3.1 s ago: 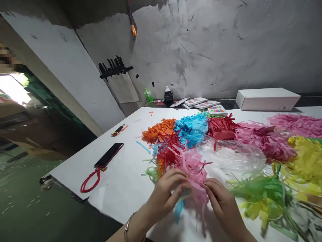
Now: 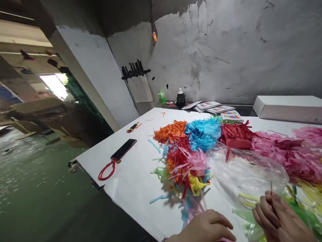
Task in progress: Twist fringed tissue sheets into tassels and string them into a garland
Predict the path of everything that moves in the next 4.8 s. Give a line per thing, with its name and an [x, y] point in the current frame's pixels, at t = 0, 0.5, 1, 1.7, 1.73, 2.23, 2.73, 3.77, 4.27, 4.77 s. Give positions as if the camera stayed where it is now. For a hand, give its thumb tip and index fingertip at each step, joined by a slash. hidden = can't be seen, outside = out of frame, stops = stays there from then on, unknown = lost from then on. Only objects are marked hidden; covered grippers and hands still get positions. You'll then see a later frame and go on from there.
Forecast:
pink tissue tassel: [196, 207] outside outside outside outside outside outside outside [288, 212] [288, 212]
red tissue tassel: [179, 155] [176, 154] [181, 158] [221, 220] [221, 220] [221, 225] [224, 233] [236, 221] [284, 196] [284, 196]
yellow tissue tassel: [196, 184] [196, 184] [196, 184] [196, 184] [196, 184] [196, 184] [196, 184] [196, 184] [196, 184] [193, 164]
metal needle: [271, 187] hidden hidden [252, 210] [252, 211] [233, 213] [226, 211] [163, 161] [190, 174] [213, 185]
thin white string: hidden hidden hidden hidden hidden hidden hidden [207, 189] [261, 192] [272, 190]
left hand: outside [170, 146]/[175, 145] [180, 158]/[178, 162] [228, 215]/[228, 208] [227, 213]/[227, 208] [227, 215]/[224, 210] [220, 225]/[229, 224] [168, 163]/[169, 167] [208, 206]/[212, 210] [186, 158]/[193, 158]

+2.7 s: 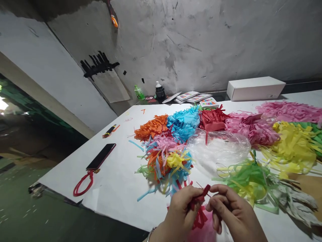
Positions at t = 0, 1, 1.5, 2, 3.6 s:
pink tissue tassel: [204, 232] [215, 218] [248, 174] stops
red tissue tassel: [199, 207] [212, 193] [246, 163] stops
blue tissue tassel: [180, 176] [180, 176] [180, 176] [180, 176] [178, 199]
yellow tissue tassel: [176, 159] [176, 159] [176, 159] [174, 155] [176, 150]
green tissue tassel: [248, 177] [253, 175] hidden hidden [276, 184]
metal needle: [202, 188] [136, 159] [169, 165] [193, 169] hidden
thin white string: hidden [185, 174] [227, 164] [237, 160] [240, 162]
left hand: [199, 201]/[205, 198] [141, 160]/[145, 164] [186, 189]/[190, 192] [167, 150]/[173, 149] [161, 190]/[157, 172]
right hand: [214, 195]/[209, 192] [233, 190]/[230, 189] [193, 194]/[185, 182] [194, 178]/[192, 180] [202, 193]/[195, 192]

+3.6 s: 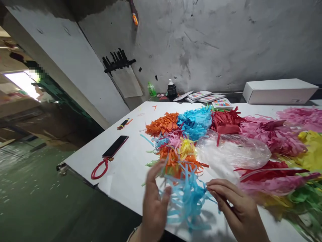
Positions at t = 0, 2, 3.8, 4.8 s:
blue tissue tassel: [187, 197] [198, 201] [193, 198] [193, 192]
thin white string: [262, 170] [260, 173] hidden [269, 168]
left hand: [173, 185]/[170, 167] [204, 209]/[210, 215] [211, 210]/[210, 216] [213, 207]/[214, 205]
right hand: [215, 195]/[207, 193] [216, 208]/[214, 219] unknown

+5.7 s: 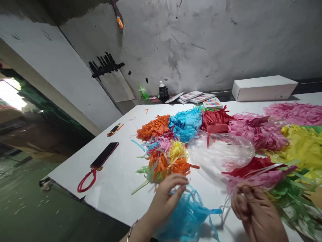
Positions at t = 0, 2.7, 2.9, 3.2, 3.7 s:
blue tissue tassel: [189, 215] [164, 207] [164, 207] [164, 207] [205, 187]
orange tissue tassel: [179, 167] [189, 237] [190, 238] [192, 235] [211, 213]
thin white string: [254, 173] hidden [256, 177] [256, 176] [189, 183]
left hand: [187, 188]/[192, 188] [201, 209]/[200, 210] [205, 214]/[203, 215] [205, 212]/[203, 214] [156, 162]/[151, 168]

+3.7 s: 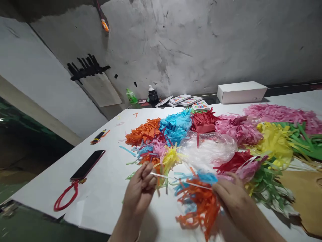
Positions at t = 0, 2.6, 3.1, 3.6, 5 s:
blue tissue tassel: [196, 183] [262, 136] stops
orange tissue tassel: [202, 205] hidden hidden [266, 148] [266, 148]
green tissue tassel: [137, 180] [137, 180] [141, 182] [164, 176] [192, 216]
yellow tissue tassel: [167, 158] [167, 158] [167, 158] [150, 197] [159, 199]
orange tissue tassel: [149, 168] [149, 168] [151, 165] [161, 158] [143, 171]
thin white string: [181, 182] hidden hidden [219, 182] hidden
left hand: [148, 165]/[143, 171] [155, 145]/[160, 142] [149, 164]/[151, 163] [161, 164]/[164, 160] [192, 191]/[193, 195]

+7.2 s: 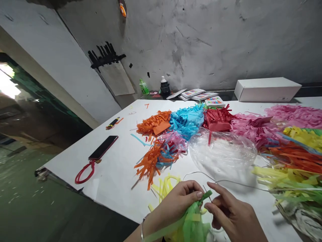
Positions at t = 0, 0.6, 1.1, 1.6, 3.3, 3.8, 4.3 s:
green tissue tassel: [195, 220] [197, 224] [205, 213] [225, 191] stops
yellow tissue tassel: [166, 190] [166, 190] [166, 190] [184, 193] [202, 215] stops
thin white string: [231, 182] [233, 182] [224, 182] hidden hidden hidden [246, 184]
left hand: [206, 194]/[204, 198] [211, 199]/[208, 202] [198, 206]/[198, 186] [177, 186]/[178, 186] [203, 198]/[203, 198] [200, 196]/[202, 196] [200, 201]/[206, 202]
right hand: [207, 203]/[204, 187] [204, 199]/[206, 199] [254, 175]/[255, 181] unknown

